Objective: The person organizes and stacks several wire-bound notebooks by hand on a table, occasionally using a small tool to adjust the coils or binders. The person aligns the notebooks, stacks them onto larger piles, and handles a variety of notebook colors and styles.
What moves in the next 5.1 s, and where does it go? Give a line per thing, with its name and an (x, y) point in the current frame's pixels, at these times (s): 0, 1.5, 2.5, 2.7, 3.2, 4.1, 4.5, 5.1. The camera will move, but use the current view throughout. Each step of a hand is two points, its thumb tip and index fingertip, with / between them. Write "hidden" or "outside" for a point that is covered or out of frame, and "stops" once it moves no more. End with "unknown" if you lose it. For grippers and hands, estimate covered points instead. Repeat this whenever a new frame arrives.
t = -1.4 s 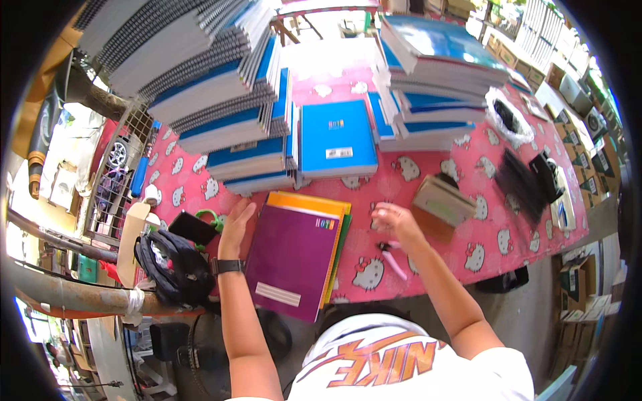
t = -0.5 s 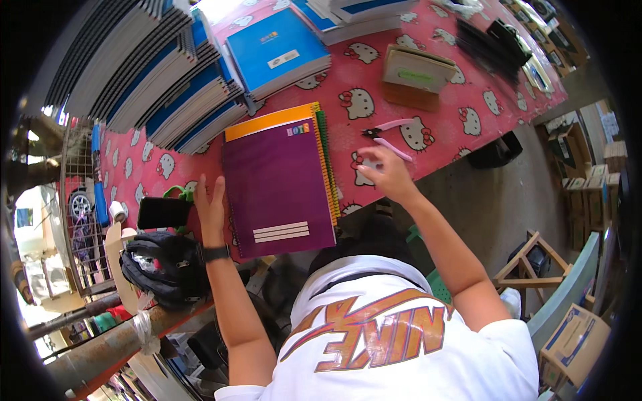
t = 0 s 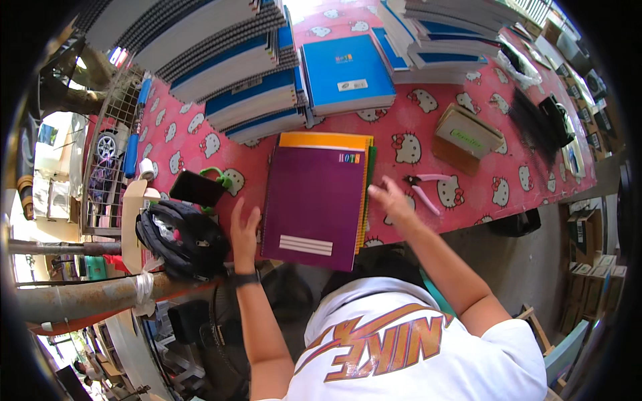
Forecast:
stack of spiral notebooks with purple and blue outer covers: (317, 203) (409, 228) (416, 224) (414, 223) (422, 217) (309, 189) stops
left hand: (257, 212)/(244, 202) (362, 212)/(386, 175) (365, 201)/(385, 173) (362, 203)/(382, 178) (383, 212)/(392, 186) (261, 186)/(269, 181) (250, 190)/(251, 187) (358, 249)/(345, 254)
right hand: (368, 187)/(381, 179) (398, 280)/(451, 264) (409, 287)/(460, 286) (405, 284)/(474, 279) (404, 261)/(443, 253) (339, 203)/(364, 187) (365, 214)/(368, 178) (451, 207)/(436, 184)

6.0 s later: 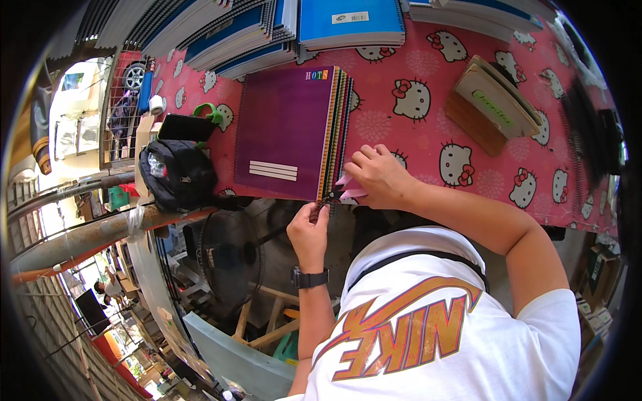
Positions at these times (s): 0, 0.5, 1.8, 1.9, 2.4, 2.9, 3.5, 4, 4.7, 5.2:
left hand: (325, 206)/(319, 205) (326, 205)/(320, 204) (325, 203)/(319, 204) (324, 203)/(319, 203) (328, 202)/(326, 203) (328, 203)/(323, 204) (335, 202)/(330, 205) stops
right hand: (357, 193)/(354, 174) (357, 193)/(357, 177) (354, 194)/(361, 180) (355, 193)/(360, 178) (356, 193)/(358, 176) (360, 192)/(364, 175) (363, 189)/(362, 174) (359, 196)/(367, 181) (365, 189)/(364, 172) (362, 190)/(362, 171)

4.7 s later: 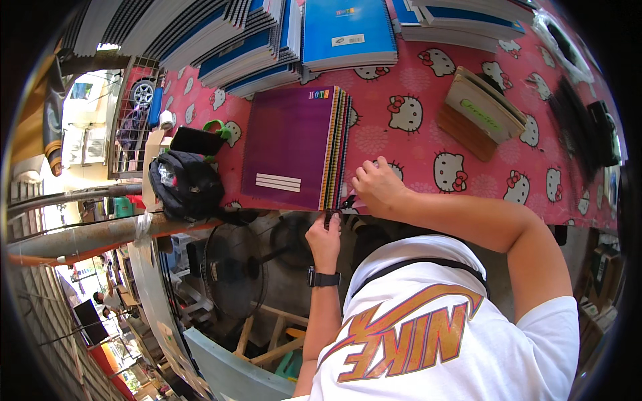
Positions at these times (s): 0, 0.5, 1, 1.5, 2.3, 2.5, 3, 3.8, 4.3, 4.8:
pink-handled wire cutters: (351, 202) (350, 201) (354, 200) (384, 158) (390, 162) (390, 162) (398, 162) (359, 206) (347, 210) (349, 209)
left hand: (336, 214)/(336, 215) (334, 214)/(334, 215) (341, 209)/(334, 210) (341, 212)/(339, 213) (360, 174)/(344, 159) (306, 205)/(289, 202) (288, 203)/(299, 192) (330, 188)/(309, 185) stops
right hand: (365, 200)/(363, 184) (362, 201)/(361, 184) (364, 204)/(370, 188) (389, 170)/(396, 147) unknown

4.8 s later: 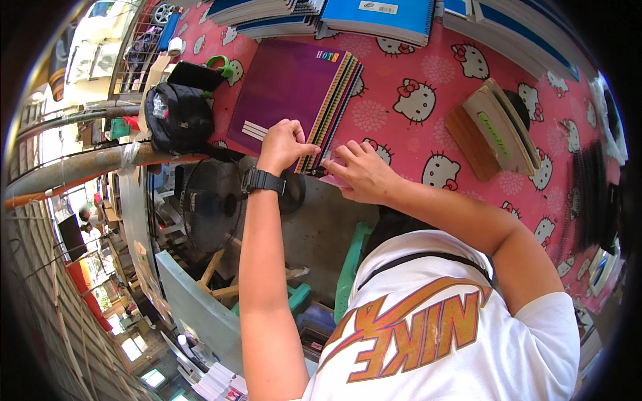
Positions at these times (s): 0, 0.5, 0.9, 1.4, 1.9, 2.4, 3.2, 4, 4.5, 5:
stack of spiral notebooks with purple and blue outer covers: (293, 101) (293, 101) (293, 101) (293, 101) (293, 101) (293, 101) (299, 105) (286, 96) (347, 70) (367, 87)
pink-handled wire cutters: (329, 176) (331, 172) (334, 173) (336, 171) (337, 174) (340, 175) (414, 131) (440, 143) stops
left hand: (316, 151)/(296, 143) (317, 151)/(296, 142) (317, 151)/(296, 142) (317, 150)/(297, 142) (317, 151)/(297, 142) (318, 150)/(297, 142) (257, 82)/(226, 69) (253, 80)/(264, 60) (308, 97)/(305, 70) (311, 104)/(303, 67)
right hand: (344, 183)/(327, 163) (342, 186)/(334, 165) (348, 184)/(332, 162) (343, 181)/(339, 163) (343, 183)/(340, 168) (349, 183)/(343, 166) (412, 156)/(419, 128) (299, 96)/(335, 66) (377, 108)/(394, 80) (437, 105)/(410, 108)

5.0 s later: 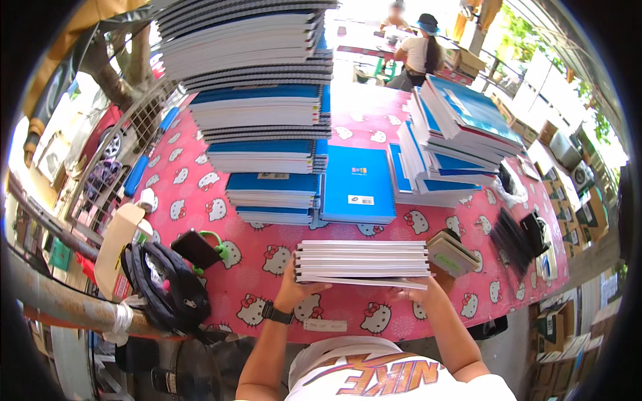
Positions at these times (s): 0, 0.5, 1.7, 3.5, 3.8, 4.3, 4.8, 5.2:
stack of spiral notebooks with purple and blue outer covers: (362, 264) (380, 295) (367, 189) (366, 185) (368, 184) (360, 169) (364, 165) (365, 165)
left hand: (328, 285)/(315, 255) (337, 306)/(339, 281) (338, 214)/(330, 199) (331, 205)/(332, 215) (330, 198)/(330, 207) (329, 179)/(331, 186) (331, 182)/(333, 195) (321, 225)/(321, 218)
right hand: (408, 260)/(387, 270) (422, 266)/(398, 265) (393, 192)/(401, 181) (370, 237)/(370, 230) (347, 244)/(351, 225) (346, 238)/(351, 215) (347, 237)/(351, 214) (387, 263)/(388, 247)

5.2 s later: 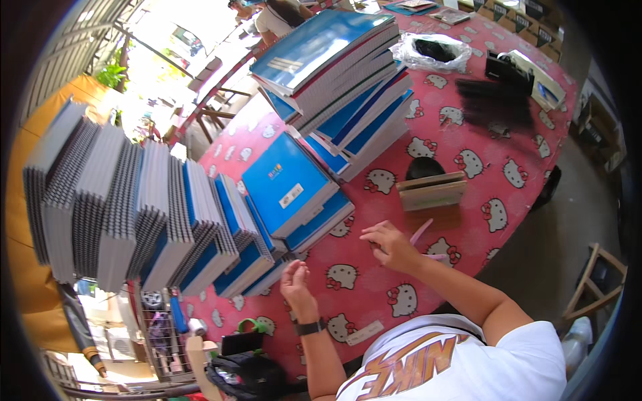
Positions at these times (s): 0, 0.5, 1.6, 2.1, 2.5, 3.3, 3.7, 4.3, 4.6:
pink-handled wire cutters: (425, 242) (427, 241) (393, 238) stops
wooden stand with green label: (432, 200) (437, 198) (465, 202) stops
unbound blue notebook with punched pages: (319, 48) (319, 48) (319, 48) (319, 48) (319, 48) (319, 49) (355, 47) (438, 125) (461, 151)
left hand: (299, 265)/(295, 259) (430, 264)/(429, 254) (400, 253)/(380, 253) (403, 255)/(387, 253) (394, 255)/(385, 254) (397, 255)/(380, 258) (395, 235)/(369, 239) (412, 178)/(394, 168) (434, 207)/(422, 205)
right hand: (378, 249)/(366, 236) (462, 193)/(457, 170) (498, 145)/(496, 135) (499, 144)/(497, 134) (503, 138)/(500, 130) (368, 31)/(371, 33) (414, 30)/(407, 29) (490, 140)/(484, 133) (492, 159)/(488, 154)

